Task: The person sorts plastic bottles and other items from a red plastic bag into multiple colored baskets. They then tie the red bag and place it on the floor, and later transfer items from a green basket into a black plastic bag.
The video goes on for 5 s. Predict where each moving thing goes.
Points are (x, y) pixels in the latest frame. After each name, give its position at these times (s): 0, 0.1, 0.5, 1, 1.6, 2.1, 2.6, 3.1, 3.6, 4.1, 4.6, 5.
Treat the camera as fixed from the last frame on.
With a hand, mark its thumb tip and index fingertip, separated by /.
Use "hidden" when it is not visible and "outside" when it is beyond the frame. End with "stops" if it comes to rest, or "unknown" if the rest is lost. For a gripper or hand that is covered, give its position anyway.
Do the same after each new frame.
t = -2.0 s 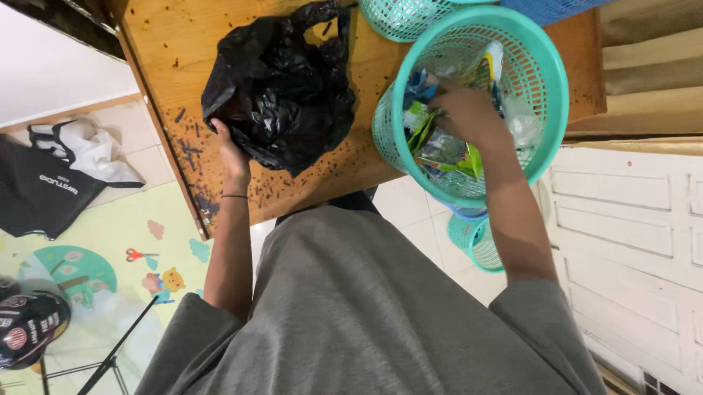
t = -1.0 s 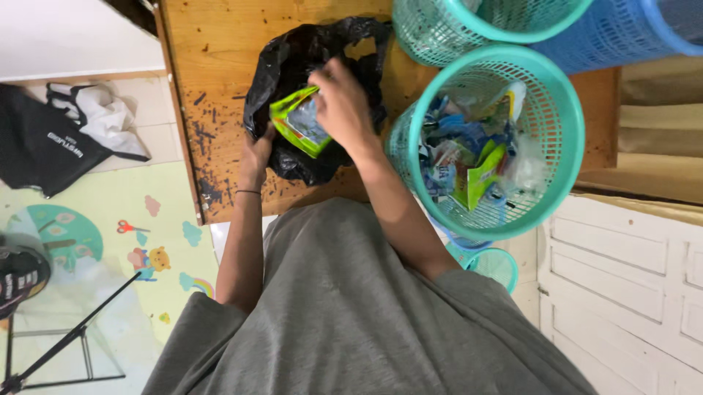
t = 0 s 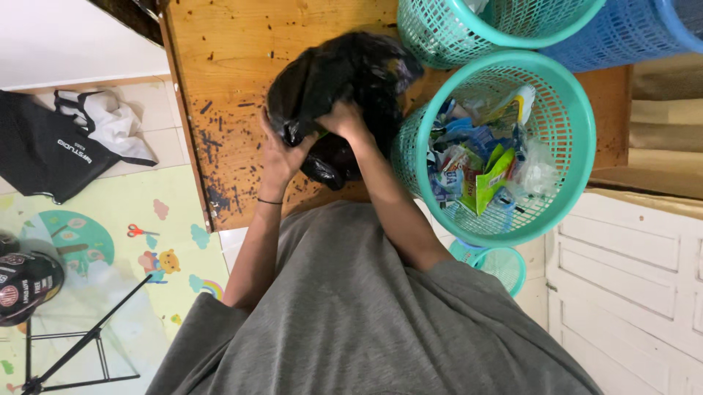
black plastic bag: (338, 99) (325, 98) (323, 108) (322, 107) (310, 110) (301, 106) (304, 117) (298, 118) (338, 96) (347, 100) stops
green and orange snack wrapper: (307, 123) (307, 122) (307, 122) (291, 95) (272, 114) (270, 109) (259, 119) (303, 137) stops
left hand: (306, 134)/(267, 112) (301, 131)/(281, 113) (283, 131)/(225, 105) (331, 153)/(334, 101) (300, 154)/(296, 129) (316, 138)/(327, 104) (303, 130)/(299, 94) (270, 141)/(212, 119) (262, 138)/(258, 136) (291, 140)/(274, 142) (303, 150)/(286, 146) (302, 147)/(282, 146)
right hand: (322, 109)/(325, 86) (325, 108)/(324, 86) (339, 122)/(361, 86) (342, 120)/(357, 88) (355, 119)/(370, 78) (341, 141)/(338, 106) (356, 124)/(354, 99) (340, 134)/(340, 95) (332, 117)/(331, 85) (443, 130)/(459, 91) (431, 128)/(439, 106) (487, 135)/(492, 114)

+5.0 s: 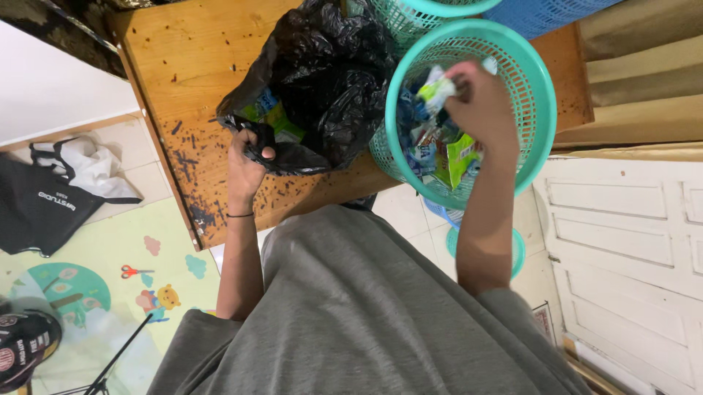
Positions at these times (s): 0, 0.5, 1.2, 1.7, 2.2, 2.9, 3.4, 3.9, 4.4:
black plastic bag: (310, 93) (301, 95) (306, 86) (316, 85) (320, 86) (318, 88) (315, 89) (301, 110) (307, 86)
small white and green wrapper: (437, 88) (370, 82) (294, 79) (294, 79) (294, 79) (294, 79) (294, 79) (294, 79) hidden
lime green peanut packet: (457, 158) (457, 158) (457, 158) (457, 158) (452, 168) (465, 106) (564, 74) (385, 57) (288, 103)
left hand: (273, 146)/(254, 148) (279, 153)/(257, 152) (286, 156)/(253, 152) (298, 154)/(269, 146) (303, 154)/(275, 145) (294, 155)/(270, 148) (283, 155)/(264, 149) (276, 163)/(257, 149) (276, 169)/(256, 154)
right hand: (447, 103)/(447, 82) (384, 98)/(402, 56) (321, 118)/(309, 102) (424, 108)/(426, 84) (446, 149)/(454, 117) (515, 128)/(524, 86) (616, 127)/(644, 80) (472, 96)/(474, 48) (327, 103)/(303, 73)

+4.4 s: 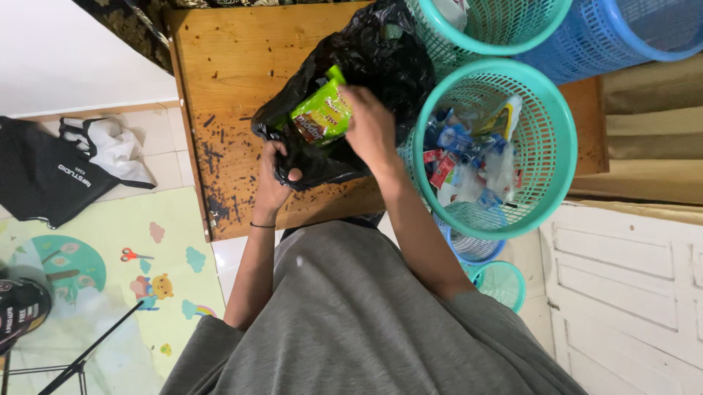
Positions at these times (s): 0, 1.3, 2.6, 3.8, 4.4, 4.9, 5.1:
black plastic bag: (343, 99) (351, 99) (358, 99) (347, 97) (354, 96) (359, 92) (360, 93)
lime green peanut packet: (322, 112) (339, 107) stops
left hand: (301, 171)/(283, 155) (323, 160)/(302, 137) (332, 164)/(310, 128) (319, 170)/(295, 134) (325, 165)/(306, 128) (332, 157)/(317, 124) (333, 157)/(319, 125)
right hand: (358, 117)/(340, 87) (451, 146)/(434, 125) (470, 110)/(472, 88) (335, 151)/(325, 138) (368, 148)/(360, 133) (437, 118)/(437, 106) (435, 115)/(436, 110)

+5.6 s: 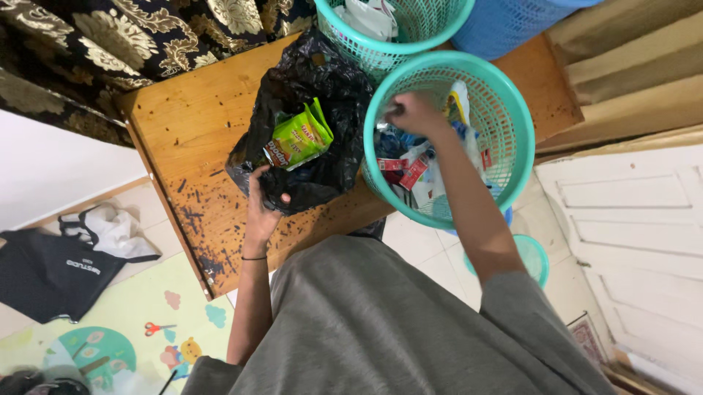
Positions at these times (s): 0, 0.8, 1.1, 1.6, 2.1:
small silvery wrapper: (391, 111) (311, 136) hidden hidden hidden
right hand: (387, 119)/(390, 112) (310, 142)/(309, 133) (308, 156)/(292, 132) (313, 152)/(299, 139) (392, 126)/(392, 116)

